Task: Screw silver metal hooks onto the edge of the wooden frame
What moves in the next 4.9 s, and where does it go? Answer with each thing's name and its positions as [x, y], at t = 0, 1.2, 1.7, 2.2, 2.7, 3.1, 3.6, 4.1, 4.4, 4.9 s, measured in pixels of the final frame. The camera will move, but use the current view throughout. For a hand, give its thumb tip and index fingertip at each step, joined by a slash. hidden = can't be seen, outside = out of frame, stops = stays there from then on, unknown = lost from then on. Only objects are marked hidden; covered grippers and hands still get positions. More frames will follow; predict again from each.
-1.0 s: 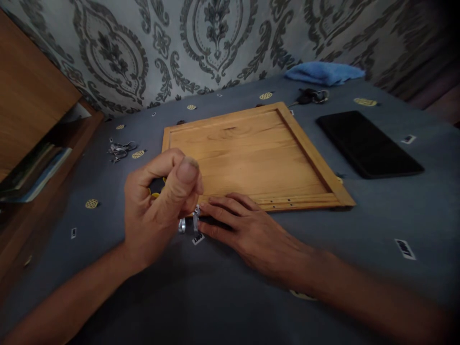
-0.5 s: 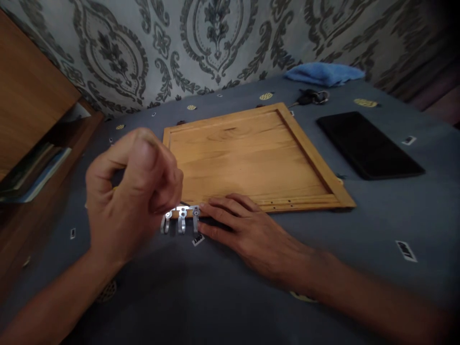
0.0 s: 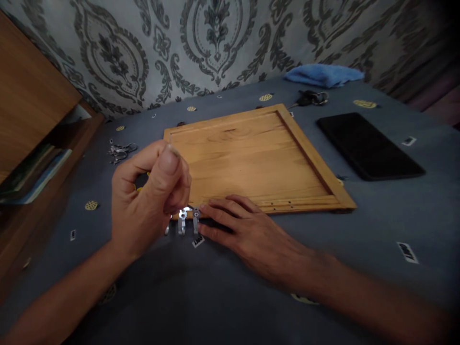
yellow and black screwdriver: [171, 196] [163, 200] [163, 196] [166, 167] [172, 164] [177, 182] [173, 181] stops
left hand: [189, 140]/[189, 191] [194, 162]/[197, 201] [198, 158]/[194, 200] [175, 134]/[169, 148] [162, 135]/[159, 156] [168, 156]/[165, 161] [193, 246]/[195, 206] [189, 238]/[190, 204] [192, 240]/[191, 203] [199, 237]/[199, 202]
right hand: [211, 235]/[196, 229] [211, 237]/[196, 230] [212, 235]/[196, 230] [219, 233]/[195, 229] [224, 230]/[196, 228] [223, 231]/[196, 229] [221, 233]/[197, 229] [222, 233]/[198, 229] [229, 230]/[207, 227] [233, 225]/[219, 230]

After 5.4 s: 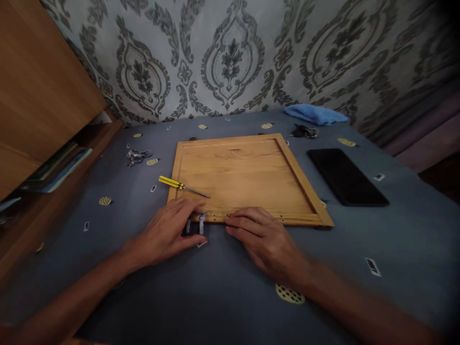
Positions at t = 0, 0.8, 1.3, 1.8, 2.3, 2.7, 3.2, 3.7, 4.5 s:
yellow and black screwdriver: [183, 187] [183, 187] [183, 187] [183, 187] [183, 187] [180, 184] [202, 162] [191, 179] [190, 185]
left hand: [205, 237]/[207, 207] [169, 188]/[170, 183] [156, 179]/[158, 178] [164, 188]/[165, 184] [193, 239]/[194, 204] [192, 235]/[195, 204] [193, 235]/[191, 211] [194, 235]/[187, 211] [195, 234]/[190, 204]
right hand: [237, 230]/[223, 234] [235, 226]/[220, 229] [227, 217]/[210, 213] [226, 205]/[209, 202] [218, 201]/[203, 197] [187, 193]/[176, 182] [192, 170]/[188, 149] [176, 182]/[187, 184] [178, 190]/[186, 194]

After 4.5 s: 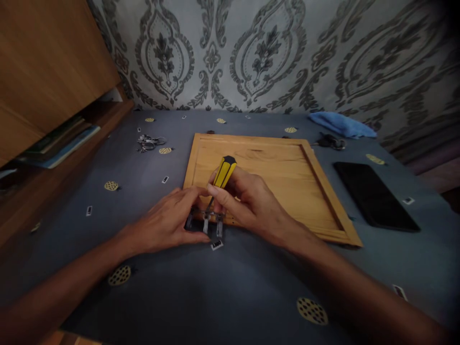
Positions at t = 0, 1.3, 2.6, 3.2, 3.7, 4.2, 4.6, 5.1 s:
yellow and black screwdriver: [220, 182] [213, 188] [211, 187] [212, 189] [212, 190] [212, 191] [213, 195] [214, 195]
left hand: [211, 236]/[208, 202] [209, 190]/[206, 159] [219, 186]/[227, 174] [219, 192]/[224, 188] [217, 193]/[224, 194] [217, 194]/[228, 190] [239, 171]/[222, 197] [234, 153]/[236, 166]
right hand: [207, 186]/[213, 192] [204, 197]/[206, 197] [220, 239]/[205, 221] [219, 236]/[206, 225] [223, 223]/[211, 225] [225, 221]/[213, 225] [228, 218]/[214, 224] [228, 218]/[214, 223]

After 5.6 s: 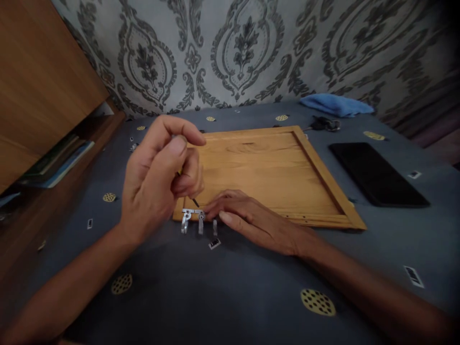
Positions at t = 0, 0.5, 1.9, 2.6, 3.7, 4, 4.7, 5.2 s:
yellow and black screwdriver: [185, 190] [185, 194] [201, 201] [195, 185] [184, 190] [186, 192] [186, 190] [184, 196]
left hand: [192, 136]/[201, 146] [203, 145]/[206, 158] [222, 165]/[232, 161] [207, 141]/[210, 148] [215, 143]/[206, 159] [204, 150]/[206, 161] [208, 159]/[223, 162] [203, 162]/[211, 183]
right hand: [218, 215]/[207, 223] [219, 214]/[206, 221] [219, 217]/[209, 224] [225, 207]/[207, 220] [223, 208]/[208, 220] [222, 208]/[207, 219] [223, 210]/[210, 222] [222, 212]/[209, 222]

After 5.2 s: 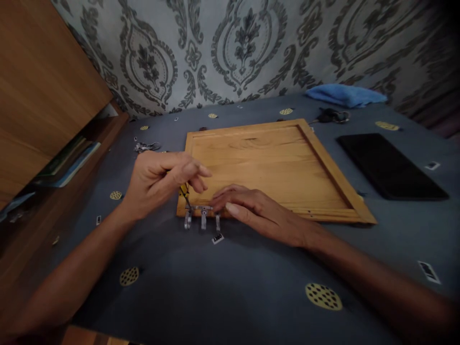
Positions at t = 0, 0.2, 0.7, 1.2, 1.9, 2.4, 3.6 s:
yellow and black screwdriver: [184, 190] [176, 186] [183, 194] [184, 192] [193, 174] [212, 174] [212, 176]
left hand: [202, 156]/[211, 178] [202, 148]/[210, 171] [201, 140]/[209, 159] [196, 142]/[211, 153] [196, 129]/[201, 143] [202, 148]/[207, 147] [139, 155]/[134, 147]
right hand: [223, 206]/[212, 217] [223, 207]/[212, 216] [222, 207]/[213, 217] [224, 206]/[214, 217] [233, 191]/[216, 205] [249, 173]/[234, 192] [236, 182]/[227, 191]

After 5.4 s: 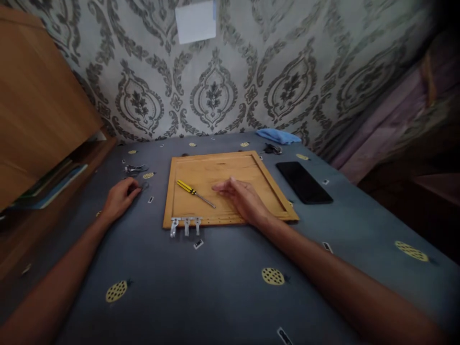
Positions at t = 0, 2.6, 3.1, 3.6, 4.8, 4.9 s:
silver metal hook: [142, 187] [176, 185] [202, 194] [202, 198] [211, 224] [210, 224]
left hand: [142, 189]/[139, 188] [176, 182]/[174, 184] [198, 189]/[200, 195] [195, 191]/[199, 192] [210, 245]/[212, 213] [209, 244]/[212, 213]
right hand: [230, 175]/[218, 190] [216, 201]/[209, 191] [211, 203]/[203, 197] [207, 208]/[206, 214] [208, 228]/[214, 244] [208, 229]/[214, 244]

